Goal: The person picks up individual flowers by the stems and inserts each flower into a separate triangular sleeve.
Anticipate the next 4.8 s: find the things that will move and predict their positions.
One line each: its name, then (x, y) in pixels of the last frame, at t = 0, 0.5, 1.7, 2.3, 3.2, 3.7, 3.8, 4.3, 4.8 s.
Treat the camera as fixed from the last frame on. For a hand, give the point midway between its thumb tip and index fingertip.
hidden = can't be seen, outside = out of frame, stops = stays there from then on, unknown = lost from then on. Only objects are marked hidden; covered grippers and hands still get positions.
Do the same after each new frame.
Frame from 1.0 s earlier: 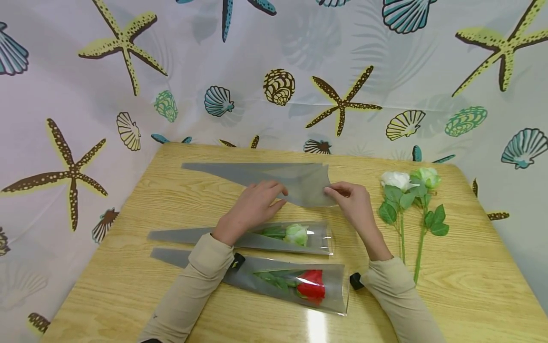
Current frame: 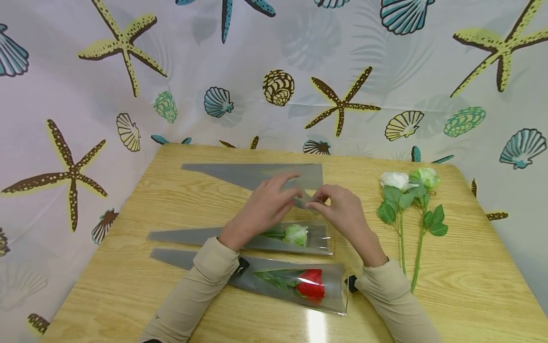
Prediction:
gray translucent triangular sleeve: (267, 184) (264, 184) (263, 186) (262, 192) (275, 192) (273, 200) stops
left hand: (299, 197) (298, 196) (298, 190) (309, 199) (289, 191) (294, 200) stops
right hand: (310, 203) (302, 198) (299, 193) (298, 201) (305, 189) (305, 198) (305, 199) (305, 197) (307, 193)

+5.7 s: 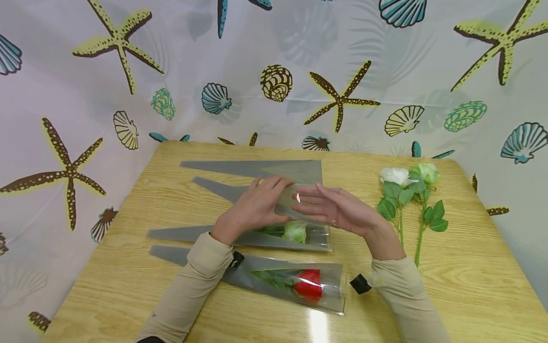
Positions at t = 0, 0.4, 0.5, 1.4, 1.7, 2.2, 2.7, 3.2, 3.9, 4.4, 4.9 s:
white rose: (399, 205) (399, 205) (399, 205) (399, 205) (399, 205) (399, 205) hidden hidden (402, 181) (422, 159) (414, 154)
left hand: (293, 199) (293, 200) (292, 200) (285, 193) stops
right hand: (307, 188) (306, 188) (306, 188) (341, 185) (374, 180) (400, 187) unknown

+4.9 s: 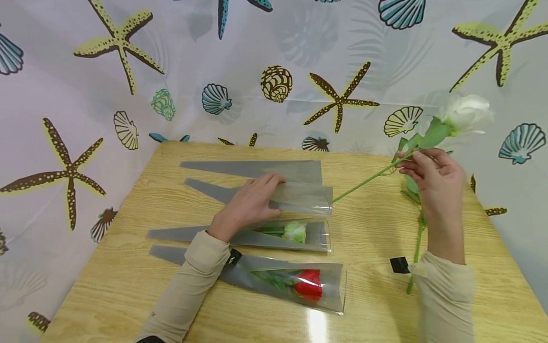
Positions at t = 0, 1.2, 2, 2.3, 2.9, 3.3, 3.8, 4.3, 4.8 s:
gray translucent triangular sleeve: (272, 194) (270, 190) stops
white rose: (413, 154) (359, 165) (346, 172) (339, 176) (335, 176) (331, 178) (323, 177) (322, 178) (311, 180)
left hand: (284, 194) (281, 187) stops
right hand: (407, 154) (359, 157) (352, 179) (343, 177) (341, 180) (336, 181) (341, 183) (376, 168) (357, 168)

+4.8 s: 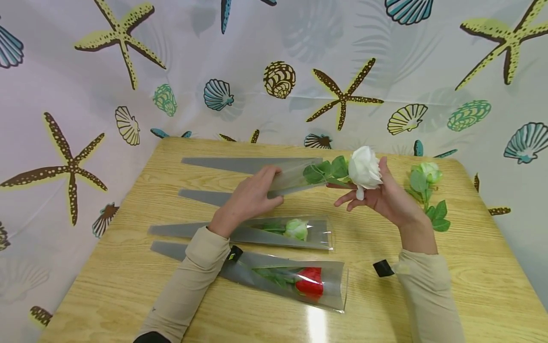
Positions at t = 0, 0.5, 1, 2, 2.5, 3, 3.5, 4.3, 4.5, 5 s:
white rose: (315, 178) (311, 181) (311, 179) (293, 181) (285, 182) (284, 184) (282, 186) (282, 187) (280, 187) (277, 189)
left hand: (283, 184) (287, 187) (289, 186) (290, 181) (291, 181) (292, 183) (294, 185) stops
right hand: (360, 166) (358, 165) (360, 162) (343, 170) (332, 175) (327, 179) (324, 183) (330, 187) (331, 182) (323, 186)

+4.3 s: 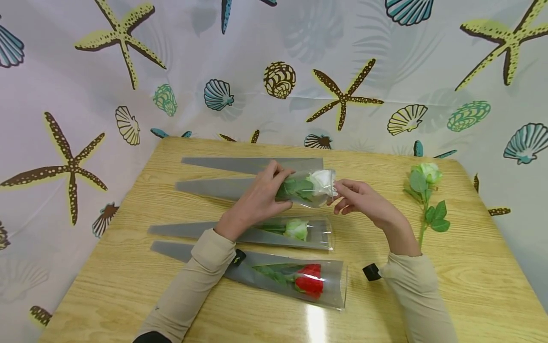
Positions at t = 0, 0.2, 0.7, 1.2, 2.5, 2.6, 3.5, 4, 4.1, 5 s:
white rose: (282, 187) (280, 187) (277, 189) (276, 190) (269, 187) (268, 186) (275, 193) (272, 194) stops
left hand: (295, 186) (295, 186) (296, 187) (297, 189) (292, 184) (291, 184) (300, 191) (303, 194) (303, 194) (291, 199)
right hand: (330, 187) (331, 183) (323, 186) (321, 186) (327, 187) (330, 188) (320, 191) (318, 189) (318, 190) (327, 195)

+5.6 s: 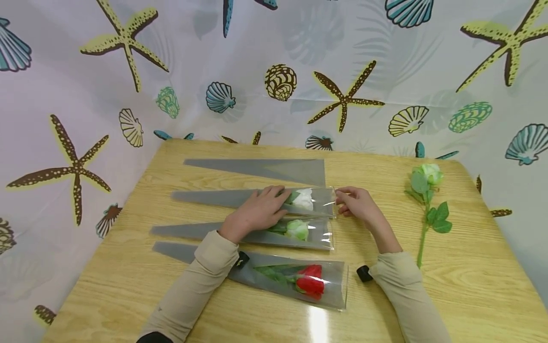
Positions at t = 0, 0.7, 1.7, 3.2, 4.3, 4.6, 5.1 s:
gray translucent triangular sleeve: (265, 169) (265, 169) (267, 169) (273, 168) (278, 168) (279, 167) (276, 162)
left hand: (291, 200) (287, 175) (299, 169) (308, 167) (324, 155) (327, 154) (330, 154)
right hand: (335, 191) (338, 191) (326, 179) (325, 168) (329, 160) stops

